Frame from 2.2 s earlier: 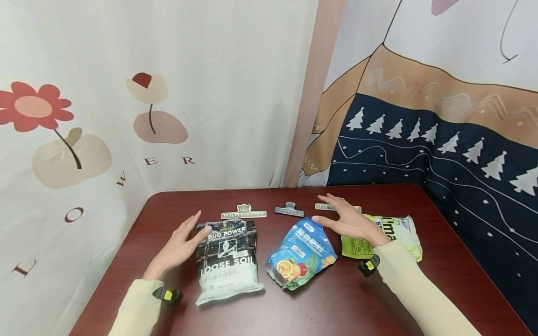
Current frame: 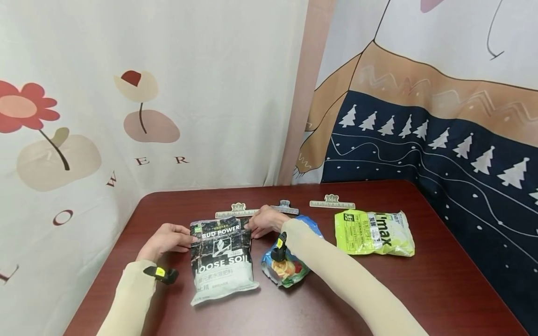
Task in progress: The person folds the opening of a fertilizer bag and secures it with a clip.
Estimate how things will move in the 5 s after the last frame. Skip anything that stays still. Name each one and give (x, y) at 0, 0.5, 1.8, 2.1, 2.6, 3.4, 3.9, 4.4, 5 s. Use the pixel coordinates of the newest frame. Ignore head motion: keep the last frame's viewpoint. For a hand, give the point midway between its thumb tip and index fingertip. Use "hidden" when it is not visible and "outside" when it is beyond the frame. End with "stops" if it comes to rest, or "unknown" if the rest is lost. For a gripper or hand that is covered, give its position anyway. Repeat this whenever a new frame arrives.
black and white Loose Soil fertilizer bag: (223, 259) (224, 259) (224, 240) (224, 237) (223, 234) (223, 236) (221, 237) stops
left hand: (186, 241) (187, 236) (183, 215) (180, 214) (175, 215) (172, 226) (177, 223) stops
right hand: (238, 229) (238, 227) (244, 215) (244, 214) (243, 219) (241, 223) (237, 224) stops

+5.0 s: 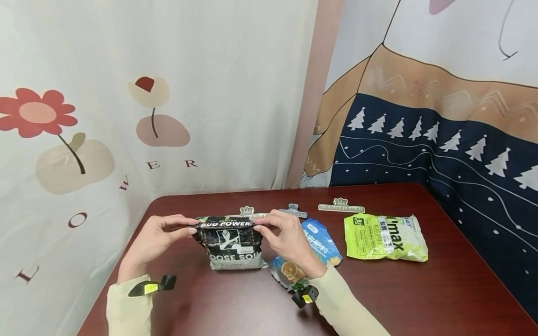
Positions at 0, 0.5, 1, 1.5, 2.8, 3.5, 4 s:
left hand: (188, 227) (189, 229) (191, 230) (209, 230) (212, 234) (208, 234) (202, 233)
right hand: (246, 226) (246, 228) (247, 230) (232, 229) (219, 234) (225, 234) (229, 232)

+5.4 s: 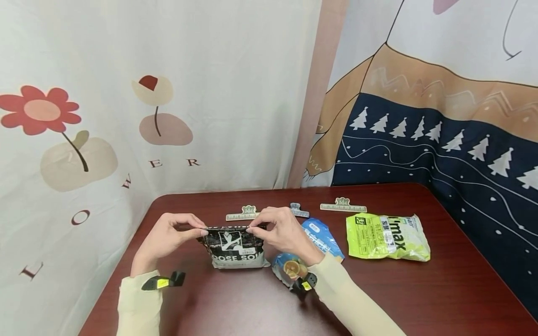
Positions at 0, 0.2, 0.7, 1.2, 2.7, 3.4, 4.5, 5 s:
right hand: (241, 231) (241, 231) (248, 229) (248, 229) (244, 207) (241, 211) (238, 210) (241, 208)

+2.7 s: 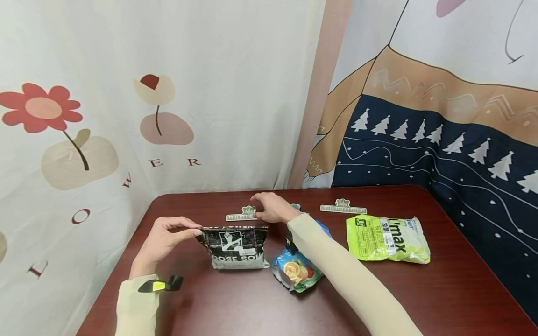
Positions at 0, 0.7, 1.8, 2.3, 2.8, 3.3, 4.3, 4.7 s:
long cream bag clip: (247, 215) (246, 215) (247, 216) (249, 212) (248, 210) (248, 207) (238, 208) (234, 213)
right hand: (244, 207) (241, 211) (238, 210) (242, 208) (242, 206) (243, 203) (238, 205) (233, 208)

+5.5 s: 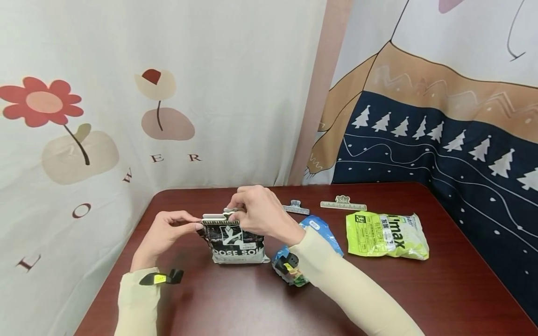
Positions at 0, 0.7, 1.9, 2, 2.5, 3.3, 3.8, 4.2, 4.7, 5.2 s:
black and white Loose Soil fertilizer bag: (235, 243) (233, 245) (232, 244) (233, 244) (234, 242) (236, 242) (231, 248) (231, 255) stops
long cream bag clip: (226, 218) (223, 223) (225, 220) (226, 219) (228, 218) (231, 214) (229, 215) (234, 221) (236, 226) (233, 226)
left hand: (193, 226) (189, 225) (189, 224) (190, 224) (194, 224) (194, 219) (193, 219) (200, 227) stops
right hand: (222, 214) (217, 219) (220, 219) (225, 219) (246, 225) (247, 219) (244, 220) (246, 227) (249, 229) (253, 226)

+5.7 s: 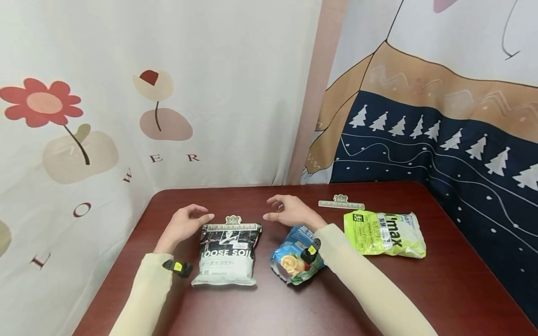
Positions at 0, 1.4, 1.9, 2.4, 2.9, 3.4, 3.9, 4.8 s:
blue fertilizer pouch with fruit picture: (300, 253) (300, 253) (300, 253) (308, 250) (309, 249) (307, 246) (310, 235) (307, 228)
left hand: (202, 214) (276, 211) (291, 219) (293, 225) (291, 225) (287, 219) (281, 210) (268, 217)
right hand: (258, 211) (330, 238) (331, 252) (328, 257) (329, 257) (328, 247) (326, 226) (320, 214)

